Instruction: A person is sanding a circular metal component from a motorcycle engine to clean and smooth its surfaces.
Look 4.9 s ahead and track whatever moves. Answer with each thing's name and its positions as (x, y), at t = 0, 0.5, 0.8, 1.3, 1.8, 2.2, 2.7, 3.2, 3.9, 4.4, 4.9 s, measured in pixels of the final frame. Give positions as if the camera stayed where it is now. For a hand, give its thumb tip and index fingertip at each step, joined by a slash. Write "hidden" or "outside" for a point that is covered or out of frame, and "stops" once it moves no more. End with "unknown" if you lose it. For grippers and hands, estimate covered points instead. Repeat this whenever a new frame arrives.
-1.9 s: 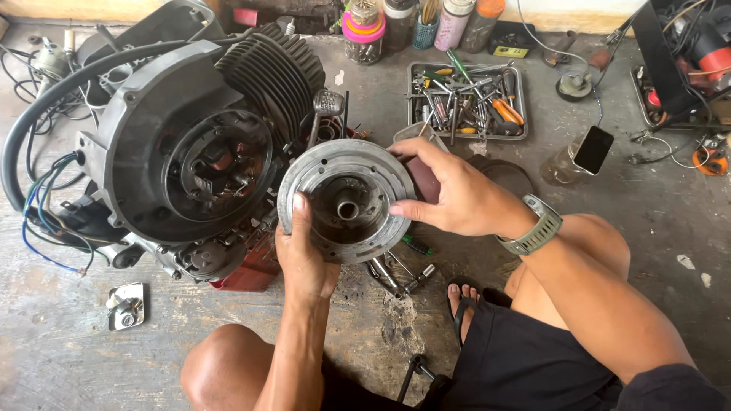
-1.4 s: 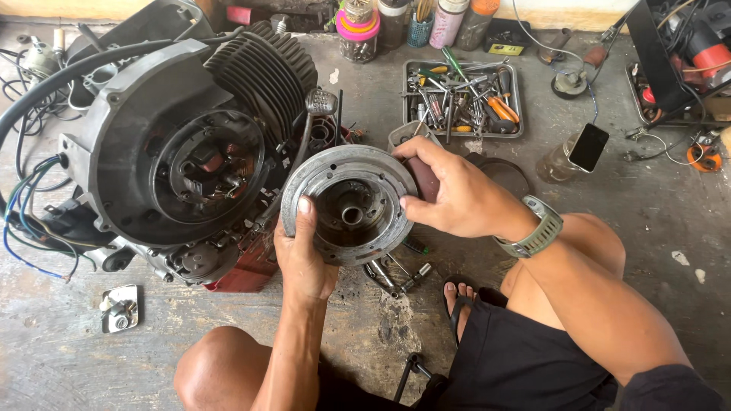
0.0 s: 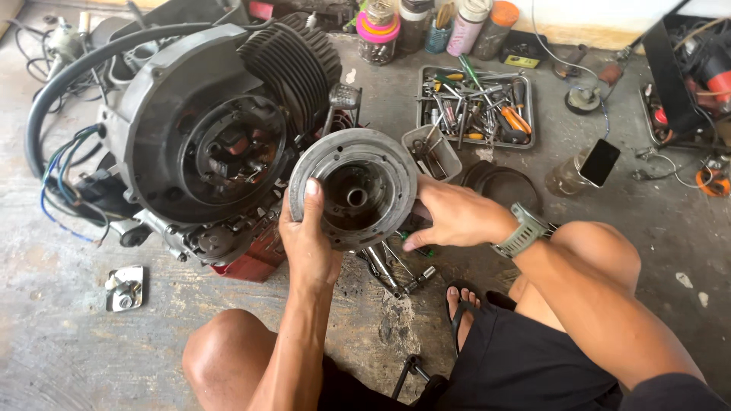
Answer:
reddish-brown sandpaper piece: (420, 209) (439, 194) (436, 199) (435, 202) (434, 185) (436, 176) (433, 182) (433, 180) (444, 162) (440, 165) (438, 187)
left hand: (310, 181)/(314, 172) (317, 191)/(322, 184) (322, 195)/(322, 188) (305, 182)/(317, 174) (295, 180)/(312, 171) (297, 177)/(316, 174) (291, 176)/(313, 176) (295, 182)/(313, 183) (297, 184)/(315, 186) (297, 186)/(318, 190) (293, 187)/(315, 193)
right hand: (400, 252)/(394, 176) (404, 210)/(397, 183) (430, 189)/(417, 192) (410, 226)/(410, 184) (430, 189)/(406, 163) (408, 207)/(394, 207) (407, 214)/(386, 220) (417, 214)/(387, 222) (436, 195)/(392, 198) (415, 193)/(390, 203) (403, 214)/(384, 220)

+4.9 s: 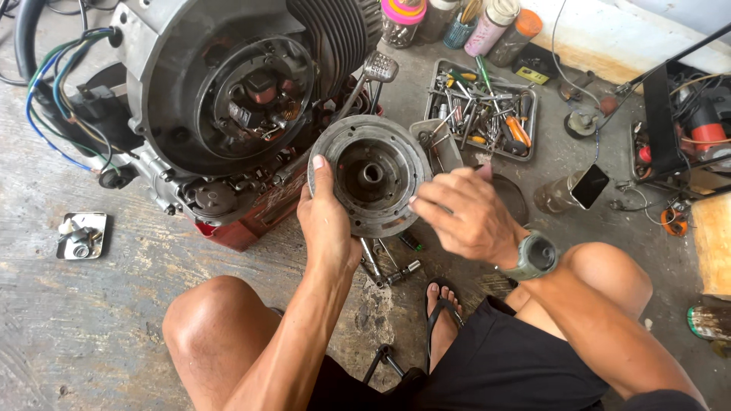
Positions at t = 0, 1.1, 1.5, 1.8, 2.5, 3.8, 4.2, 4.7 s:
round silver metal flywheel: (370, 176) (372, 177) (372, 172) (371, 173) (371, 175) (358, 163) (367, 166) (377, 167)
reddish-brown sandpaper piece: (472, 179) (485, 162) (483, 164) (479, 166) (466, 185) (482, 181) (472, 198) (461, 217)
left hand: (315, 151)/(332, 163) (316, 155)/(332, 163) (316, 153)/(332, 159) (314, 154)/(331, 160) (315, 160)/(327, 168) (290, 153)/(307, 146) (302, 154)/(316, 142) (314, 147)/(333, 142)
right hand: (429, 201)/(408, 204) (453, 185)/(422, 191) (454, 189)/(419, 195) (453, 192)/(415, 197) (430, 219)/(401, 215) (483, 174)/(470, 171) (429, 211)/(415, 166) (450, 229)/(441, 216)

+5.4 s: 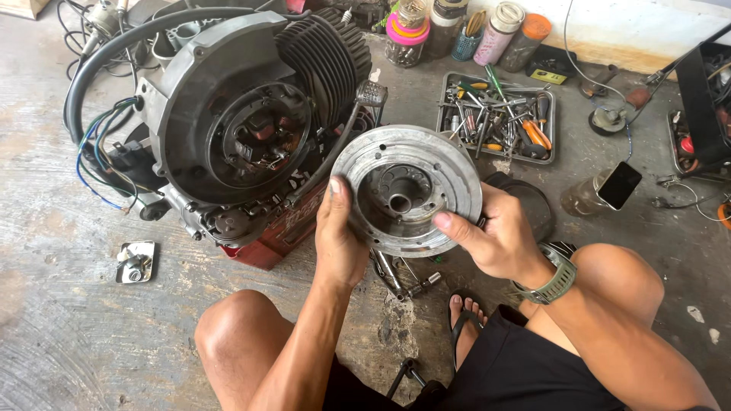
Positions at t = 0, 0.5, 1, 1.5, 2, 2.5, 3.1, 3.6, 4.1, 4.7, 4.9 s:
round silver metal flywheel: (407, 191) (417, 186) (409, 193) (397, 212) (414, 200) (404, 180) (402, 192) (403, 201) (401, 200) (403, 204) (406, 208)
reddish-brown sandpaper piece: hidden hidden hidden hidden hidden hidden (471, 179) (469, 175) (464, 180) (457, 171) (463, 173)
left hand: (337, 180)/(359, 157) (356, 173)/(369, 158) (367, 171)/(354, 163) (395, 187)/(359, 174) (369, 161)/(388, 164) (396, 160)/(380, 162) (393, 184)/(372, 174) (399, 185)/(376, 182) (396, 182)/(375, 188) (405, 189)/(376, 188) (408, 195)/(378, 188)
right hand: (437, 205)/(453, 227) (441, 193)/(461, 216) (438, 201)/(446, 215) (413, 212)/(426, 221) (432, 195)/(442, 206) (446, 173)/(449, 197) (445, 175)/(443, 166) (441, 156)/(439, 173) (442, 174)/(434, 154) (418, 175)/(436, 163) (428, 169)/(435, 170)

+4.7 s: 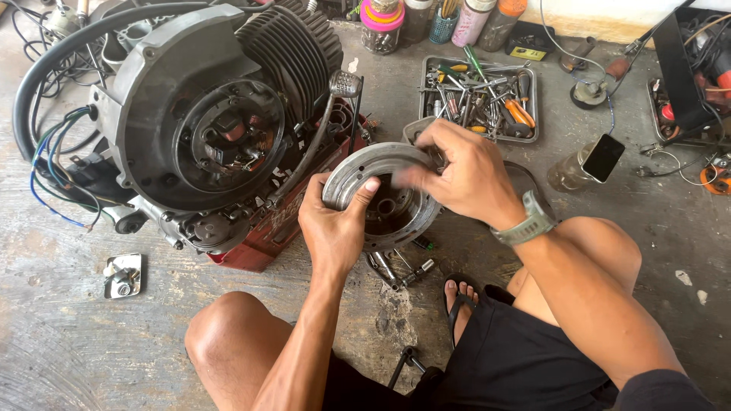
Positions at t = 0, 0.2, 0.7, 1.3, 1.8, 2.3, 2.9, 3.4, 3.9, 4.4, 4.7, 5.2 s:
round silver metal flywheel: (383, 195) (386, 199) (396, 208) (386, 210) (383, 198) (366, 192) (377, 191) (379, 198) (381, 200) stops
reddish-brown sandpaper piece: (434, 158) (440, 159) (428, 158) (510, 158) (475, 185) (474, 178) (473, 170) (418, 177) (413, 180) (409, 184) (402, 181) (400, 183)
left hand: (384, 180)/(356, 181) (388, 186)/(357, 181) (402, 196)/(367, 180) (381, 190)/(358, 180) (359, 188)/(352, 170) (351, 190)/(337, 171) (360, 193)/(347, 164) (370, 199)/(359, 168) (373, 204)/(362, 173) (365, 203)/(351, 172) (372, 204)/(358, 174) (375, 201)/(358, 175)
right hand: (394, 164)/(413, 150) (405, 158)/(413, 158) (382, 183)/(412, 155) (434, 162)/(393, 144) (406, 179)/(343, 174) (421, 180)/(399, 140) (465, 183)/(463, 136) (405, 176)/(392, 173) (390, 181)/(381, 183) (403, 180)/(392, 177) (402, 177)/(392, 176) (395, 179)/(388, 179)

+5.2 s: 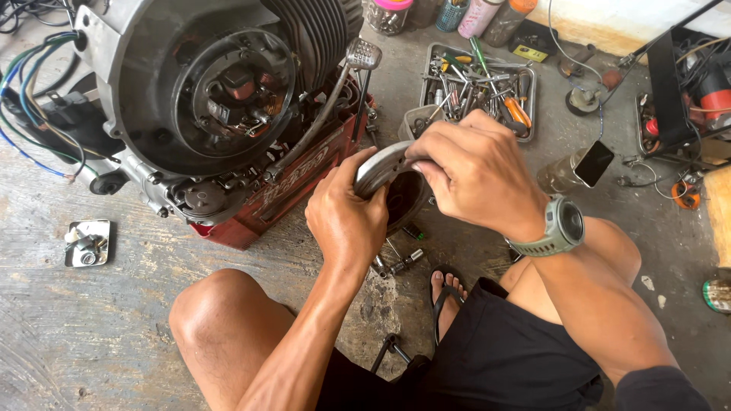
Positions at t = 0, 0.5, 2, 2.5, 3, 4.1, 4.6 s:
round silver metal flywheel: (395, 185) (397, 187) (393, 183) (388, 180) (375, 167) (365, 148) (367, 152)
reddish-brown sandpaper piece: (423, 163) (461, 153) (458, 155) (454, 159) (469, 222) (455, 206) (436, 195)
left hand: (387, 181)/(374, 152) (393, 175)/(374, 150) (389, 167)/(363, 151) (383, 164)/(357, 154) (366, 149)/(342, 148) (344, 138)/(325, 147) (347, 141)/(328, 152)
right hand: (416, 158)/(410, 158) (439, 155)/(432, 150) (441, 153)/(441, 154) (438, 156)/(439, 155) (443, 192)/(435, 183) (438, 164)/(438, 158) (427, 153)/(428, 148)

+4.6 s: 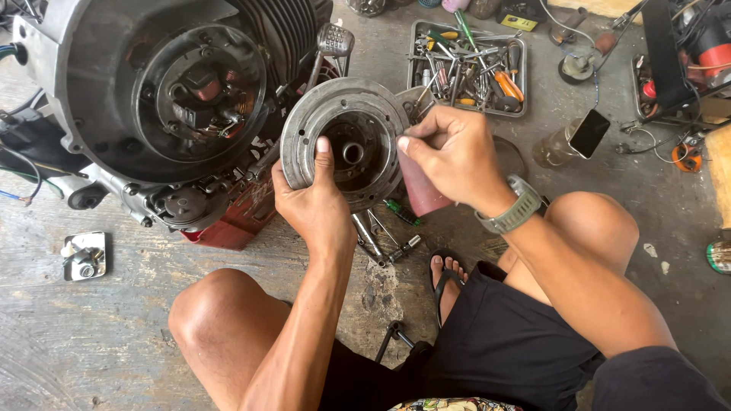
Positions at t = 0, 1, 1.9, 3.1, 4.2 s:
reddish-brown sandpaper piece: (421, 183) (394, 188) (438, 159) (399, 150) (388, 153)
left hand: (323, 136)/(306, 148) (316, 132)/(302, 148) (319, 135)/(305, 135) (313, 140)/(300, 137) (309, 131)/(295, 147)
right hand: (409, 140)/(409, 135) (384, 189)/(386, 202) (388, 195)/(412, 113) (400, 148)/(386, 135) (407, 161)/(396, 148)

